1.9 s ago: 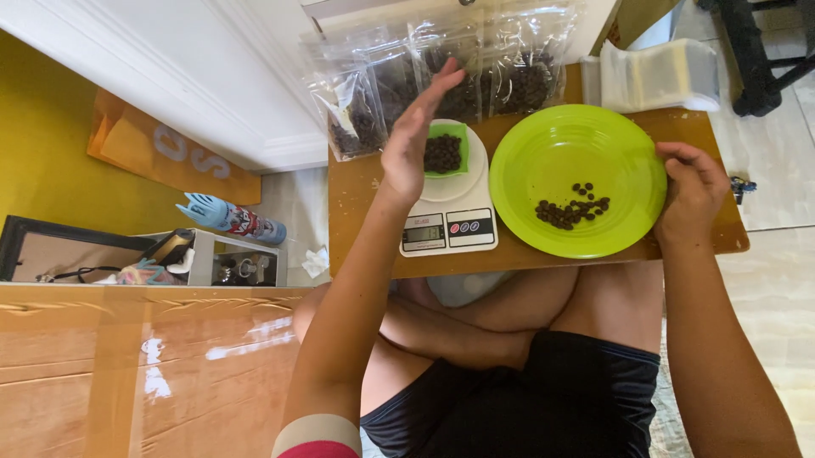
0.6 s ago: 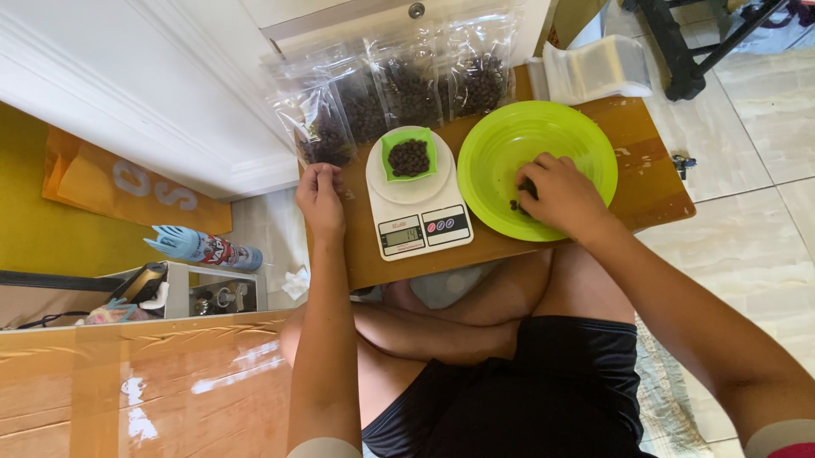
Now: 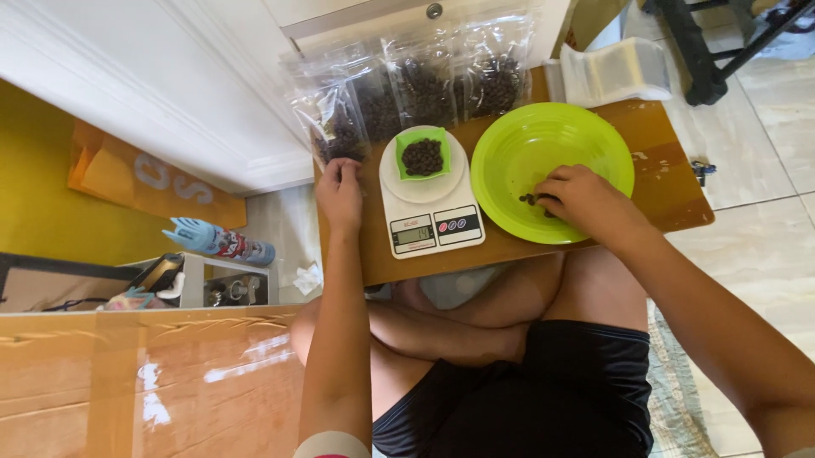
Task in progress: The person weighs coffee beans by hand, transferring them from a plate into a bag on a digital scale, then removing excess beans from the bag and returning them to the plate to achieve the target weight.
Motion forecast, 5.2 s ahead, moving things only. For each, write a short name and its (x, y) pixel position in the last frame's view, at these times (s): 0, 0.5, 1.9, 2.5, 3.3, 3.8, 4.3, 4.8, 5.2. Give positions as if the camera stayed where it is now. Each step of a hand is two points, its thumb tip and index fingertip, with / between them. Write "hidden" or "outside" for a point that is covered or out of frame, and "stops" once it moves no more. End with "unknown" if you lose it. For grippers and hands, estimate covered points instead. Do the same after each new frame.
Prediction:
pinch of dark coffee beans: (542, 198) (559, 174) (448, 134) (441, 133) hidden hidden hidden hidden hidden
right hand: (541, 201)/(537, 192) (553, 186)/(549, 171) (449, 121)/(432, 110) (441, 119)/(425, 103) (435, 76)/(409, 86) (423, 73)/(384, 83) (470, 94)/(449, 58) (523, 214)/(515, 198) (548, 214)/(539, 192)

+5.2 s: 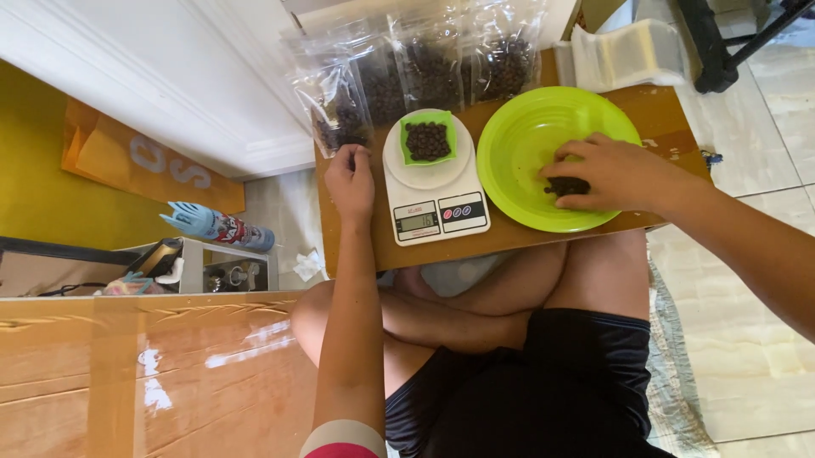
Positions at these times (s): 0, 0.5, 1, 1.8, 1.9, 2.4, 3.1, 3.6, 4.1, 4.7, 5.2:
pinch of dark coffee beans: hidden hidden (572, 189) (570, 173) (568, 166) (538, 152) (445, 92) (427, 123) (424, 121) (420, 115) (426, 114)
left hand: (361, 151)/(370, 156) (393, 134)/(399, 132) (553, 201)/(582, 178) (573, 184)/(583, 175) (576, 179)/(585, 168) (564, 155)/(566, 145) (470, 97)/(474, 79) (430, 129)/(438, 113) (427, 130)/(434, 112) (435, 123)/(437, 107) (439, 119)/(439, 104)
right hand: (556, 201)/(547, 178) (585, 154)/(574, 141) (630, 129)/(618, 119) (639, 132)/(621, 122) stops

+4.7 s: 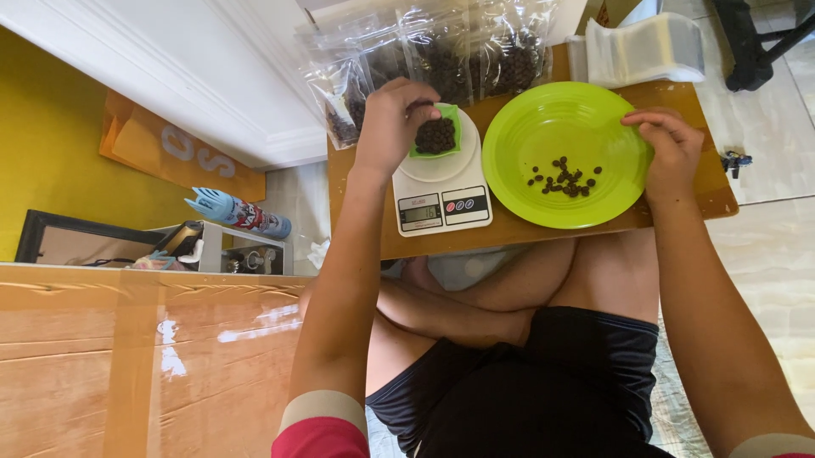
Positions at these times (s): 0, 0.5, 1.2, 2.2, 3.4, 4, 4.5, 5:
pinch of dark coffee beans: hidden hidden hidden hidden (576, 155) (459, 82) (439, 98) (441, 99)
left hand: (437, 116)/(438, 100) (440, 112)/(440, 97) (445, 112)/(429, 68) (429, 116)/(439, 110) (357, 145)/(364, 147) stops
right hand: (646, 131)/(628, 121) (646, 131)/(628, 121) (648, 130)/(629, 120) (568, 177)/(563, 152) (565, 167)/(554, 157) (444, 104)/(437, 95) (435, 113)/(422, 105) (439, 117)/(417, 94)

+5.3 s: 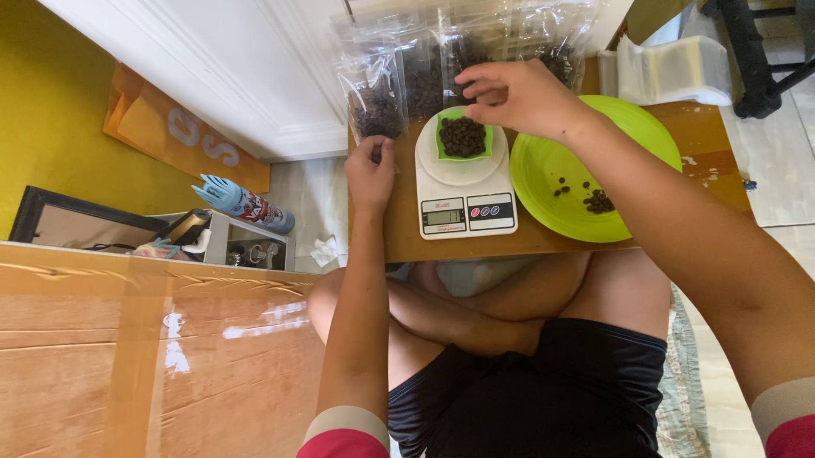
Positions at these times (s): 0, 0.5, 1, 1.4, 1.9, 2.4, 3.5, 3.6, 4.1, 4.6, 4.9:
pinch of dark coffee beans: hidden hidden (611, 206) (614, 204) (618, 202) (602, 165) (461, 120) (462, 121) (460, 116) (455, 119) hidden
left hand: (387, 145)/(389, 145) (430, 142)/(429, 132) (600, 216)/(630, 201) (606, 215)/(623, 204) (610, 201)/(610, 196) (611, 175)/(619, 169) (472, 126)/(477, 117) (473, 126)/(477, 117) (471, 121)/(477, 113) (470, 125)/(472, 118) (467, 130)/(471, 110)
right hand: (474, 118)/(463, 83) (624, 142)/(624, 111) (691, 147)/(672, 127) (686, 156)/(668, 131) (685, 150)/(665, 131) (679, 163)/(660, 134) stops

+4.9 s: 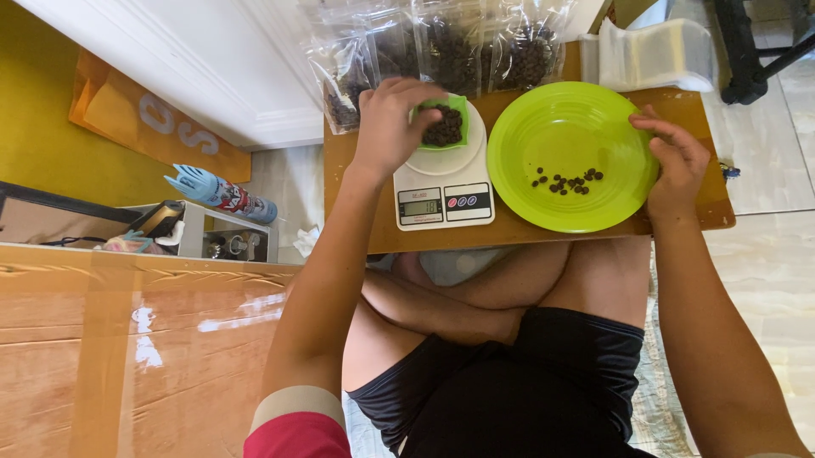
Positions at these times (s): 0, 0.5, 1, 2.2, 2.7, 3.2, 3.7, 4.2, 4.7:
pinch of dark coffee beans: hidden hidden (558, 180) (556, 107) (442, 101) hidden hidden hidden hidden
left hand: (440, 117)/(444, 96) (377, 106)/(377, 98) (354, 120)/(368, 122) (362, 125)/(368, 127) (358, 126)/(369, 129) (358, 125)/(369, 131) (383, 126)/(383, 119) (559, 199)/(583, 188) (571, 190)/(577, 189)
right hand: (654, 152)/(636, 123) (606, 159)/(602, 144) (557, 188)/(547, 172) (529, 123)/(522, 107) (436, 120)/(422, 100) (435, 119)/(410, 84) (553, 112)/(550, 75) (660, 146)/(655, 126) (656, 146)/(649, 127)

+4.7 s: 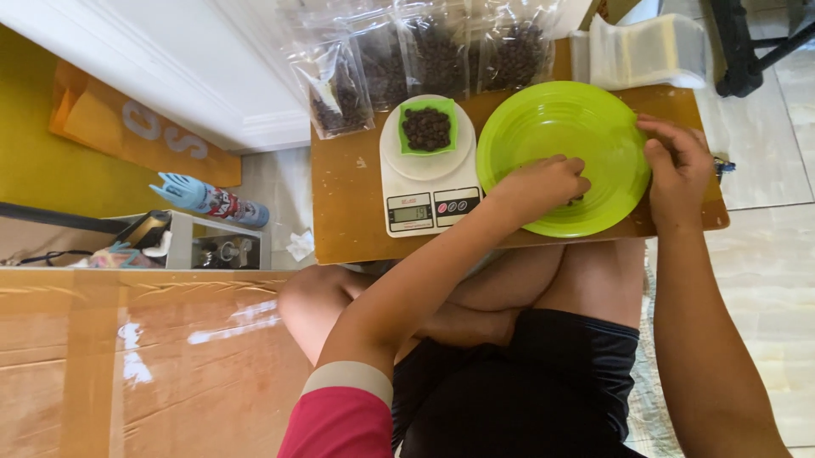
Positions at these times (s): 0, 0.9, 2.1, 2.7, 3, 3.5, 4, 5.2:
left hand: (564, 191)/(570, 191) (450, 112)/(456, 104) (523, 192)/(535, 171) (528, 180)/(530, 173) (531, 176)/(533, 167) (462, 121)/(462, 119) (413, 107)/(413, 104) (333, 136)/(346, 139)
right hand: (649, 147)/(642, 127) (646, 147)/(639, 128) (647, 145)/(640, 128) (648, 145)/(640, 128) (646, 146)/(639, 129) (645, 146)/(638, 132) (645, 148)/(637, 132) (535, 197)/(531, 181)

